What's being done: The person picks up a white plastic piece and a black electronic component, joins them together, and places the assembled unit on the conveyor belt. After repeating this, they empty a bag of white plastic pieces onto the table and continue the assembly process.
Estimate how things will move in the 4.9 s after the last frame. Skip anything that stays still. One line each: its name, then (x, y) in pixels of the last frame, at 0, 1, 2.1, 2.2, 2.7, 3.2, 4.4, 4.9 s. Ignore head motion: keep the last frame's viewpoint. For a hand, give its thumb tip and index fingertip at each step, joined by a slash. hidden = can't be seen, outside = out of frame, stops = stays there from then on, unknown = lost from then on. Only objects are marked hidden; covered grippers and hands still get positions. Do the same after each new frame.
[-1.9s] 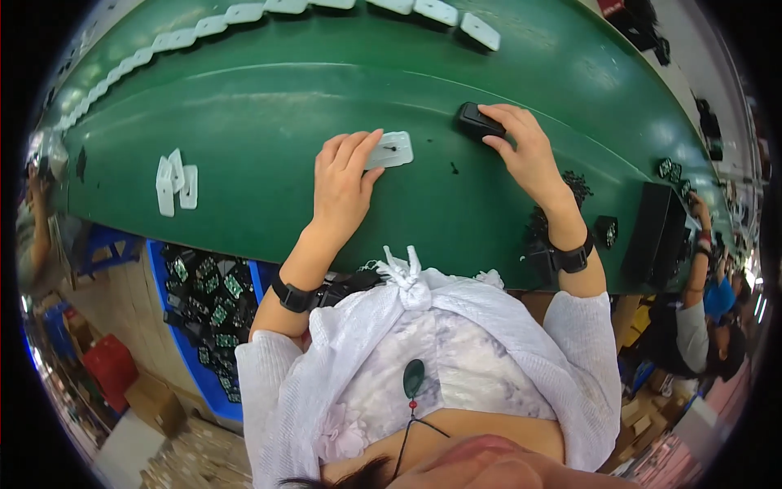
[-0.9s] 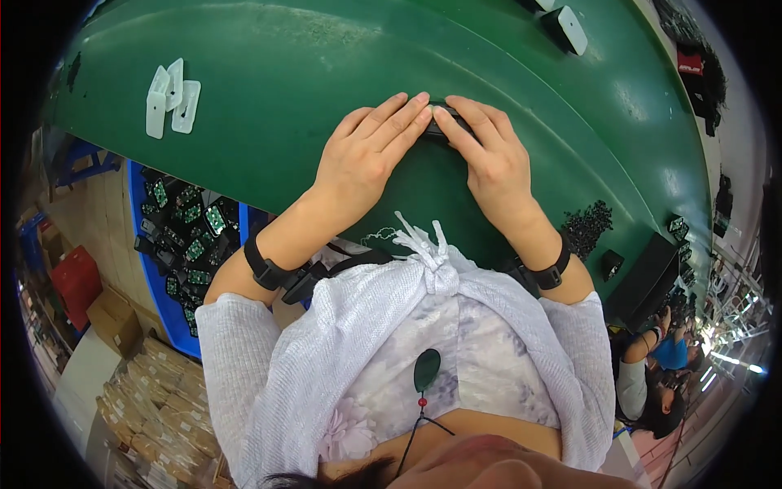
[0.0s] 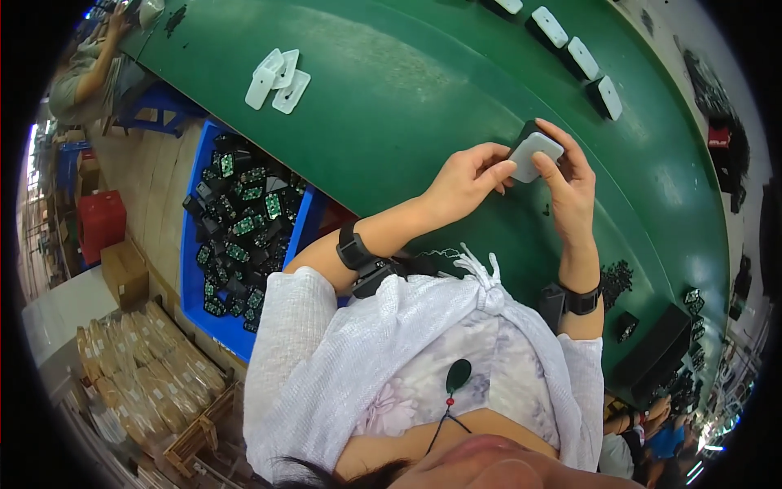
black electronic housing: (528, 139) (521, 139) (528, 188) (538, 186) (536, 189) (500, 198) (529, 172) (609, 122)
white plastic cover: (534, 156) (525, 153) (498, 195) (502, 195) (502, 195) hidden (527, 189) (617, 129)
left hand: (514, 165)/(513, 157) (501, 162)/(499, 162) (486, 205)/(513, 158) (483, 203)/(510, 162) (482, 202)/(508, 166) (457, 186)/(495, 179) (509, 195)/(503, 187) (385, 106)/(380, 90)
right hand: (536, 153)/(538, 122) (532, 148)/(525, 126) (530, 211)/(546, 182) (537, 206)/(552, 181) (533, 210)/(547, 188) (505, 218)/(510, 194) (529, 186)/(541, 158) (619, 119)/(616, 105)

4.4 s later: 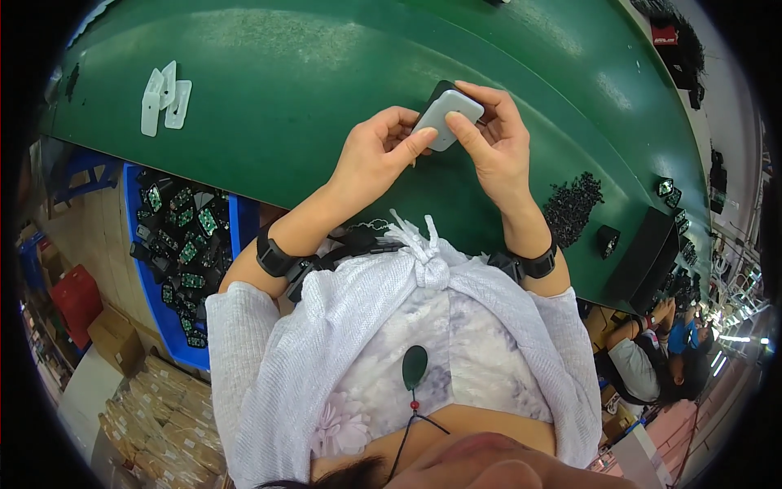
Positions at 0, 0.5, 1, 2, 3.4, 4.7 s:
black electronic housing: (444, 100) (532, 26) (516, 8) stops
white plastic cover: (447, 120) (543, 32) (524, 2) stops
black electronic housing: hidden hidden hidden (657, 154) (424, 91) (483, 42)
white plastic cover: (177, 105) (177, 105) (173, 114) (345, 84) hidden (492, 71)
left hand: (432, 133)/(425, 126) (269, 84)/(260, 69) (185, 115)/(159, 116) (312, 91)/(347, 60) (370, 100)/(411, 73) (381, 82)/(383, 63)
right hand: (450, 117)/(458, 82) (545, 24)/(538, 11) (549, 12)/(544, 4) (650, 136)/(661, 140) (439, 107)/(429, 73) (493, 68)/(498, 31)

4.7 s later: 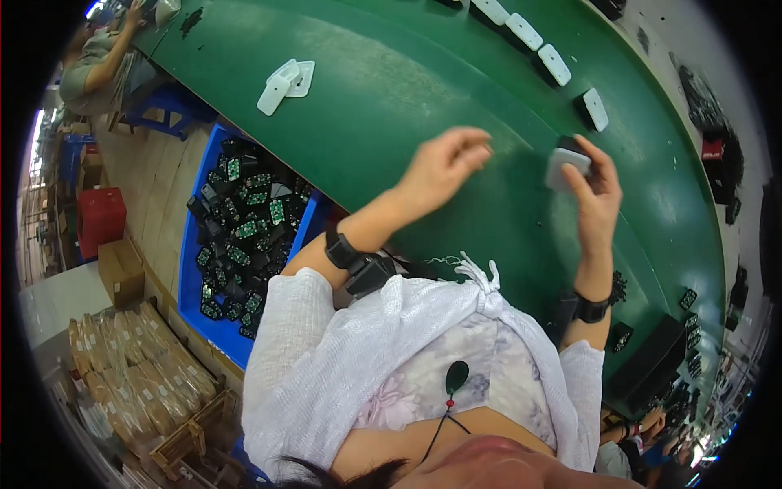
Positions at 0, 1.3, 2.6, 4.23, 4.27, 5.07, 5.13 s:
black electronic housing: (568, 148) (622, 157) (605, 125) stops
white plastic cover: (567, 170) (629, 150) (614, 121) stops
black electronic housing: hidden hidden (588, 224) (516, 163) (516, 162) (572, 163) (595, 159)
white plastic cover: (276, 89) (340, 95) (518, 179) hidden hidden (564, 166) (588, 166)
left hand: (482, 152)/(485, 137) (325, 117)/(322, 95) (490, 183)/(513, 162) (491, 177)/(503, 147) (493, 173)/(503, 144) (528, 169)/(529, 158) (517, 168)/(521, 152)
right hand: (566, 166)/(577, 136) (609, 134)/(609, 126) (579, 236)/(595, 216) (522, 170)/(516, 146) (523, 164)/(518, 142) (568, 167)/(575, 137) (584, 166)/(591, 139)

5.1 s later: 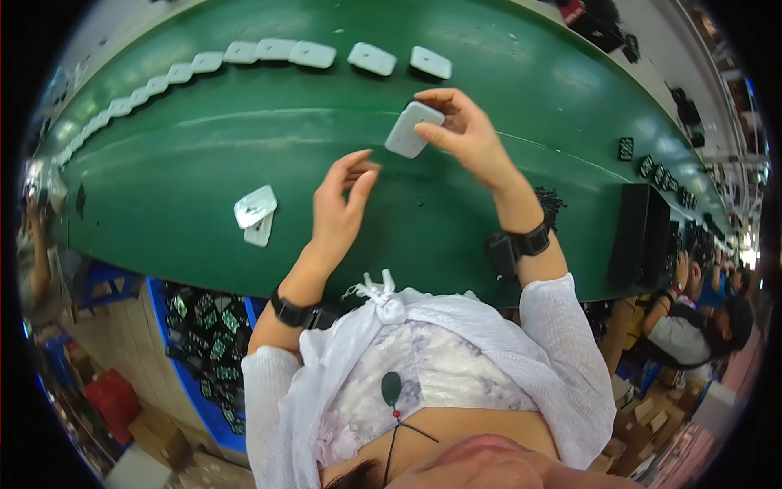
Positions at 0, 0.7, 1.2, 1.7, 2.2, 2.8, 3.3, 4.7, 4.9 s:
black electronic housing: (417, 117) (466, 86) (443, 77) stops
white plastic cover: (413, 130) (469, 77) (450, 68) stops
black electronic housing: hidden (626, 150) (615, 139) (602, 128) (589, 166) (592, 163) (386, 186) (484, 99) (501, 87)
white plastic cover: (258, 229) (242, 222) (286, 201) (313, 196) (353, 179) (391, 189) (383, 202) (480, 116) (506, 98)
white plastic cover: (255, 205) (239, 204) (284, 193) (309, 182) (326, 149) stops
left hand: (367, 172)/(365, 154) (232, 209)/(224, 194) (267, 205)/(269, 176) (314, 199)/(309, 165) (347, 202)/(356, 166) (376, 204)/(388, 163) (346, 203)/(365, 170) (348, 170)/(340, 144) (327, 171)/(325, 144)
right hand: (423, 127)/(419, 96) (450, 76)/(438, 60) (613, 102)/(618, 102) (594, 124)/(603, 114) (566, 172)/(580, 169) (586, 163)/(595, 157) (410, 197)/(396, 175) (482, 113)/(485, 85) (506, 90)/(501, 71)

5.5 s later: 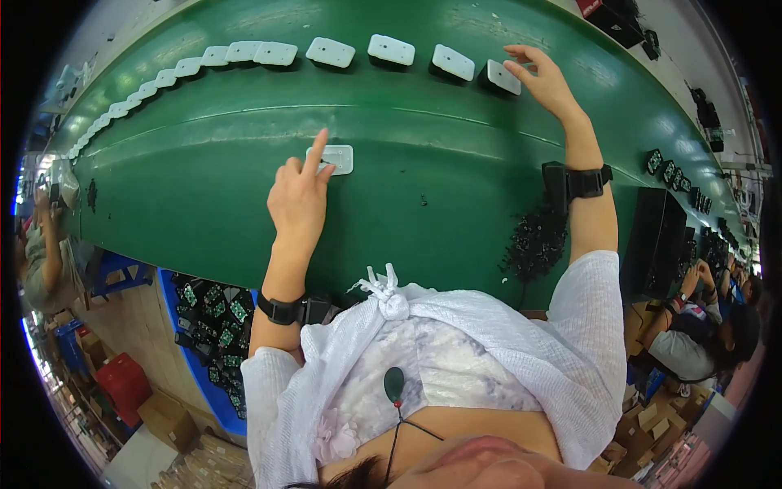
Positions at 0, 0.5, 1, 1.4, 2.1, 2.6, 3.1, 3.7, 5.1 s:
black electronic housing: hidden hidden (638, 149) (559, 101) (483, 151) (367, 187) (371, 184) (372, 164) (509, 90)
white plastic cover: (331, 160) (316, 174) (315, 176) (383, 175) (373, 184) hidden hidden (386, 173) (521, 84)
left hand: (328, 169)/(325, 137) (319, 201)/(308, 179) (316, 189)/(309, 160) (367, 192)/(374, 161) (357, 200)/(363, 171) (334, 207)/(352, 177) (344, 213)/(354, 179) (373, 187)/(377, 181) (471, 190)/(462, 148)
right hand: (506, 65)/(502, 49) (619, 138)/(619, 130) (636, 139)/(654, 142) (561, 114)/(573, 83) (492, 166)/(485, 135) (393, 187)/(365, 167) (394, 192)/(364, 172) (389, 174)/(379, 142) (495, 54)/(489, 47)

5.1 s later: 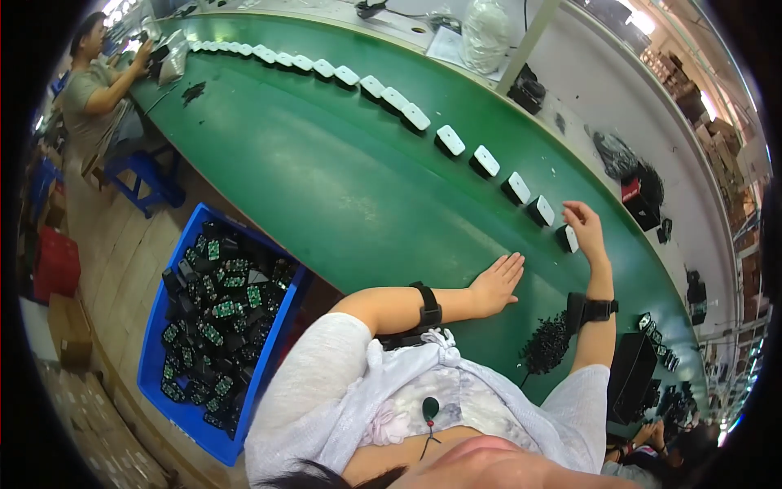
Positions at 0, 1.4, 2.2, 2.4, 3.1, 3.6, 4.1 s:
bag of white plastic pieces: (485, 34) (485, 34) (493, 46) (492, 43) (412, 32) (312, 136) (320, 170)
left hand: (509, 300)/(517, 267) (442, 225)/(447, 195) unknown
right hand: (566, 211)/(564, 205) (557, 54)/(554, 44) (497, 29)/(500, 18) (506, 19)/(510, 15) outside (380, 136)/(387, 136) (393, 236)/(399, 224)

